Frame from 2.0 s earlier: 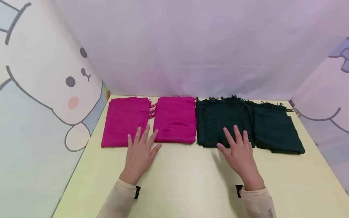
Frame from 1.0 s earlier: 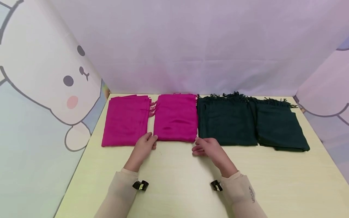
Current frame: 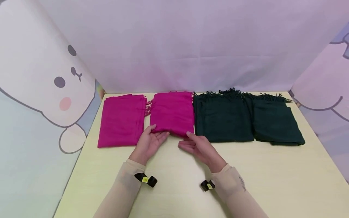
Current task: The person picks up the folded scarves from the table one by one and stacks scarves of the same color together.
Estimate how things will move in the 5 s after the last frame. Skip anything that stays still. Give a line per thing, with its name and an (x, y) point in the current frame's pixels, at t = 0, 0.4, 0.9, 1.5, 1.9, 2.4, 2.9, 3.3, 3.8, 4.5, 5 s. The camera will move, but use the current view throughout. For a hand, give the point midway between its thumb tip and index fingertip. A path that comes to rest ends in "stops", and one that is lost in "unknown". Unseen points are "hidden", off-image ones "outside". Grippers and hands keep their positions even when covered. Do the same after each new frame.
folded magenta scarf: (172, 113) (172, 112) (173, 115) (173, 119) (173, 121) (173, 124) stops
left hand: (157, 125) (156, 126) (155, 133) (154, 137) (155, 143) (156, 148) (156, 151) (153, 154) (120, 136) (93, 137) (98, 137)
right hand: (186, 136) (185, 127) (185, 131) (184, 136) (186, 139) (186, 145) (187, 149) (194, 150) (186, 150) (156, 144) (143, 141)

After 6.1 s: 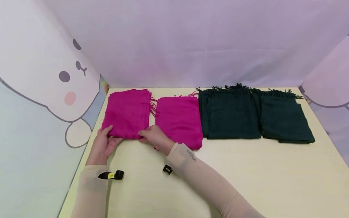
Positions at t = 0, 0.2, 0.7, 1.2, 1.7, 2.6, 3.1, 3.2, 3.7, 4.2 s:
folded magenta scarf: (127, 114) (127, 112) (129, 112) (129, 114) (128, 114) (125, 116) (122, 114) (122, 113) (127, 108) (145, 101)
left hand: (107, 124) (108, 122) (108, 123) (105, 126) (106, 129) (102, 122) (100, 119) (100, 118) (105, 115) (122, 106)
right hand: (139, 136) (138, 132) (136, 124) (135, 124) (137, 122) (136, 116) (139, 112) (139, 112) (146, 107) (163, 99)

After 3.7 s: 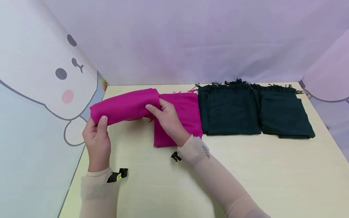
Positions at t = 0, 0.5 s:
folded magenta scarf: (125, 105) (143, 98)
left hand: (102, 113) (120, 104)
right hand: (144, 105) (162, 96)

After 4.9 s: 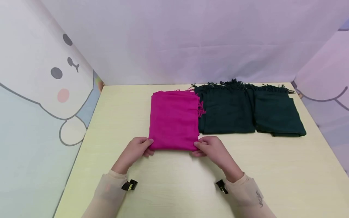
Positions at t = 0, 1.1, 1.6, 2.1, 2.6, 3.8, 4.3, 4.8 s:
folded dark green scarf: (226, 108) (226, 108) (227, 108) (226, 106) (227, 108) (228, 116) (229, 120) (230, 122)
left hand: (151, 146) (210, 134) (212, 132) (211, 129) (209, 124) (212, 136) (210, 141) (212, 142)

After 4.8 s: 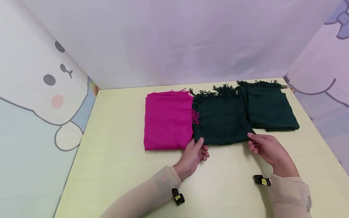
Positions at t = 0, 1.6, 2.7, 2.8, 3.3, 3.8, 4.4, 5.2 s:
folded dark green scarf: (270, 107) (270, 107) (271, 104) (270, 104) (275, 110) (276, 116) (279, 117) (280, 110)
left hand: (206, 140) (245, 135) (262, 126) (261, 125) (260, 119) (260, 121) (261, 119) (255, 111)

